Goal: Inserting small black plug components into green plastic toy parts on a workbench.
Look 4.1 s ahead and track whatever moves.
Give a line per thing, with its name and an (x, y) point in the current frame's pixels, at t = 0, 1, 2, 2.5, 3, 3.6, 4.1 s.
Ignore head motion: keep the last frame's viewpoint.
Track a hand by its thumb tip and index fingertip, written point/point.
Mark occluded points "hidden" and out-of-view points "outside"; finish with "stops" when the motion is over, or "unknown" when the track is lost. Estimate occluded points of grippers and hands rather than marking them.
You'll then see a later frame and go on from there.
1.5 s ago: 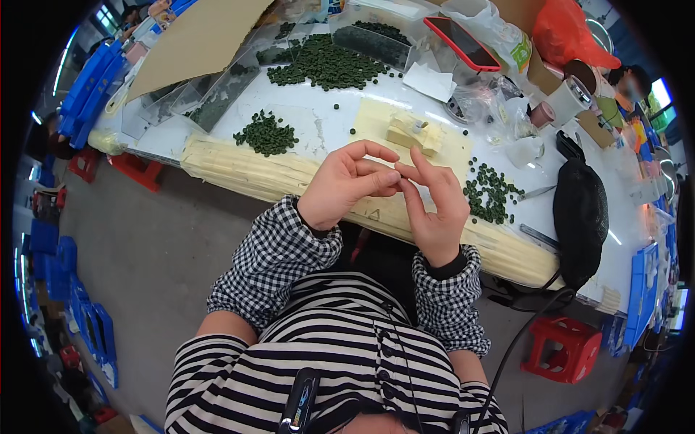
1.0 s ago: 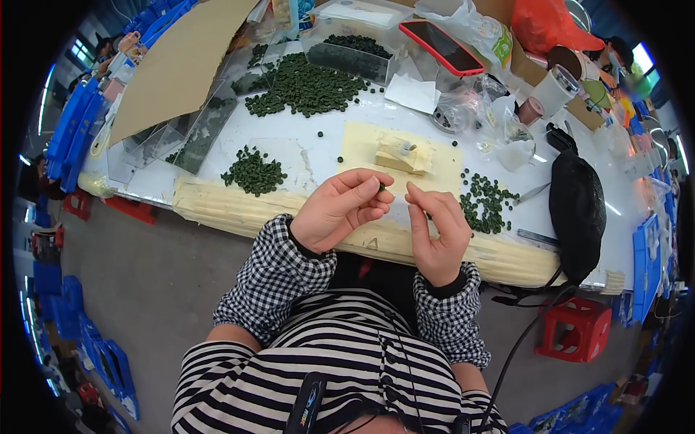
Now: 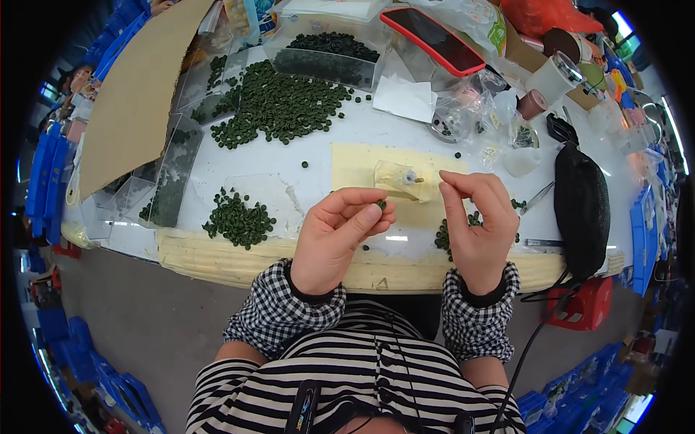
needle tool with brown handle: (420, 180) (409, 199) (420, 175) stops
left hand: (369, 209)/(381, 193) (366, 208)/(386, 196) (370, 217)/(375, 196) (370, 223)/(377, 204) (375, 225)/(378, 206) stops
right hand: (445, 190)/(446, 178) (417, 193)/(417, 189) (426, 178)/(432, 162) (388, 239)/(382, 210) (393, 240)/(387, 211) (401, 234)/(396, 208) (393, 238)/(387, 214)

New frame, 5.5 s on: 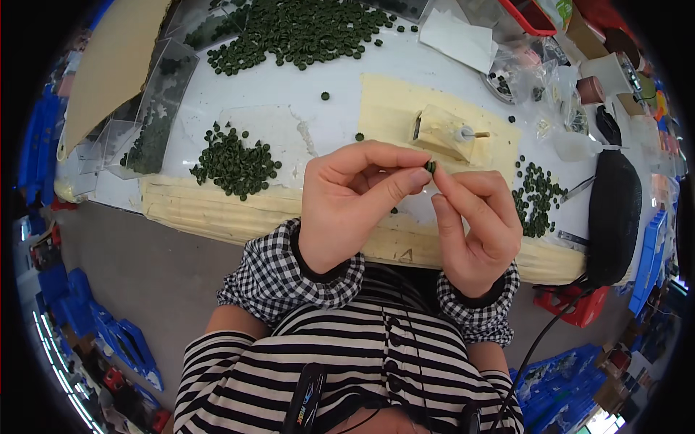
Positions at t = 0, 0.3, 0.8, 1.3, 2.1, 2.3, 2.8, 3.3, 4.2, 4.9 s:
green plastic toy part: (430, 167) (433, 157) (450, 169) (432, 157) (432, 163) (433, 168) (425, 169) (372, 130) stops
green plastic toy part: (394, 210) (394, 210) (394, 210) (394, 210) (394, 210) (394, 210) (394, 210) (394, 210) (419, 238) (410, 156)
left hand: (415, 180)/(421, 157) (419, 170)/(425, 145) (434, 177)/(439, 153) (417, 168)/(420, 147) (418, 177)/(424, 152) (417, 180)/(425, 162) (412, 179)/(416, 159) (346, 155)/(355, 139) (402, 238)/(414, 226) (396, 161)/(411, 142)
right hand: (433, 196)/(437, 165) (436, 186)/(441, 158) (454, 182)/(462, 166) (447, 186)/(454, 157) (435, 198)/(440, 163) (434, 201)/(438, 166) (441, 197)/(444, 170) (438, 201)/(447, 192) (423, 231)/(430, 229) (494, 187)/(502, 186)

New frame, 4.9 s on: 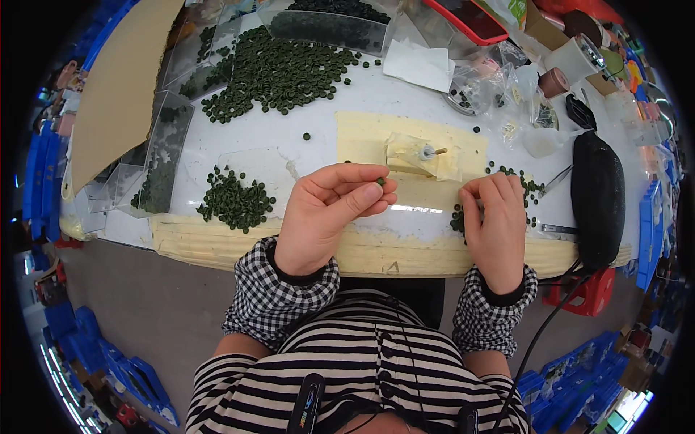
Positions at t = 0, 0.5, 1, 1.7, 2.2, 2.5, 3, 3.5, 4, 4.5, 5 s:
green plastic toy part: (381, 181) (382, 187) (391, 201) (392, 200) (389, 187) stops
small dark green plug: hidden hidden (408, 195) (398, 199) (393, 187) stops
left hand: (369, 187)/(381, 169) (372, 192)/(383, 176) (381, 209)/(385, 190) (383, 210)/(388, 194) (381, 199)/(383, 180) (374, 194)/(378, 177) (378, 198)/(381, 175) (379, 199)/(382, 177) (375, 195)/(379, 176) stops
right hand: (468, 196)/(475, 194) (428, 211)/(434, 191) (407, 208)/(408, 192) (403, 211)/(405, 201) (400, 207)/(398, 185) (392, 208)/(388, 186) (397, 206)/(393, 184) (400, 206)/(397, 184) (399, 208)/(393, 186) (394, 214)/(390, 189) (395, 214)/(390, 187)

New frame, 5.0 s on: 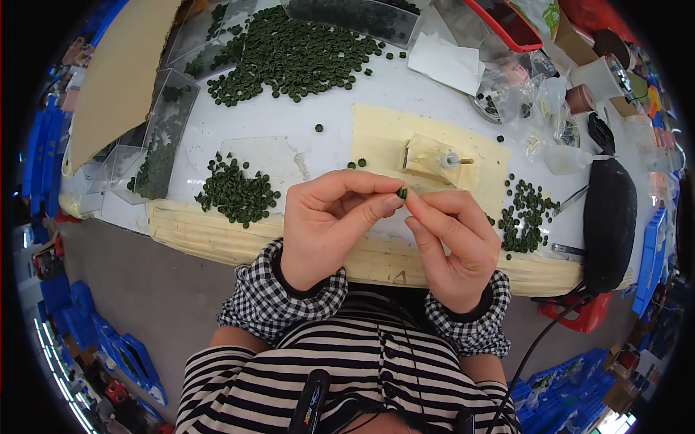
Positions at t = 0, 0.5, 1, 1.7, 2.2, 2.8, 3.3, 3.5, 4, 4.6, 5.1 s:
needle tool with brown handle: (466, 162) (466, 162) (466, 162) (466, 162) (466, 162) (489, 204) (451, 190) (450, 190) (466, 160) stops
left hand: (389, 203)/(395, 184) (392, 207)/(398, 190) (392, 207)/(400, 190) (390, 209)/(399, 191) (386, 196)/(395, 179) (374, 190)/(397, 180) (378, 193)/(403, 182) (379, 192)/(403, 182) (383, 195)/(392, 174) (383, 202)/(391, 178) (385, 204)/(394, 183)
right hand: (409, 222)/(408, 194) (410, 221)/(407, 195) (409, 222)/(407, 197) (410, 223)/(408, 199) (425, 211)/(436, 183) (497, 201)/(505, 193) (465, 187)/(457, 175) (461, 186)/(460, 176) (477, 158)/(487, 155) (414, 210)/(415, 198) (413, 212)/(414, 197)

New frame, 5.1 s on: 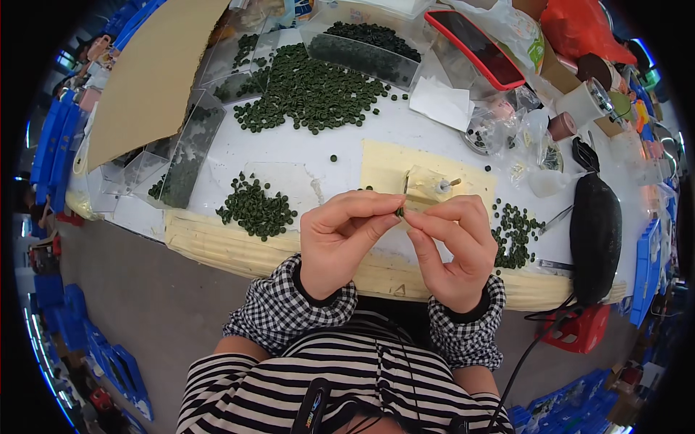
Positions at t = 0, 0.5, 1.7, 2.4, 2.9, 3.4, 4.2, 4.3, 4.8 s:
green plastic toy part: (400, 212) (400, 219) (408, 238) (398, 213) (398, 213) (397, 212) (348, 205) (347, 212) (350, 175)
small dark green plug: (402, 212) (401, 218) (409, 238) (400, 213) (400, 213) (399, 212) (348, 205) (347, 212) (350, 175)
left hand: (388, 223)/(396, 204) (394, 228)/(397, 208) (398, 241)/(404, 227) (391, 225)/(403, 200) (391, 225)/(403, 198) (388, 221)/(399, 196) (345, 213)/(351, 198) (344, 217)/(348, 204) (346, 188)/(349, 162)

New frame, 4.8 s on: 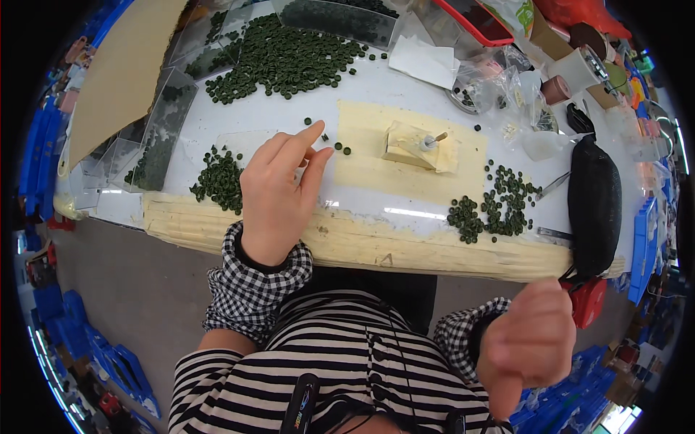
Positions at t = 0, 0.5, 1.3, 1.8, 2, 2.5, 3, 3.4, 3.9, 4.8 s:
green plastic toy part: hidden hidden hidden hidden hidden hidden (374, 178) (383, 187) (385, 189) (393, 196)
left hand: (319, 153)/(320, 124) (313, 156)/(313, 138) (240, 173)/(239, 163) (265, 195)/(263, 177) (284, 202)/(286, 187) (283, 192)/(280, 182) (358, 172)/(384, 171) (372, 189)/(388, 171) (376, 197)/(384, 178) (381, 204)/(390, 191)
right hand: (477, 346)/(494, 330) (471, 429)/(470, 414) (436, 218)/(441, 209) (416, 215)/(418, 205) (411, 213)/(412, 202) (404, 216)/(403, 200) (409, 206)/(411, 190) (402, 204)/(407, 191) stops

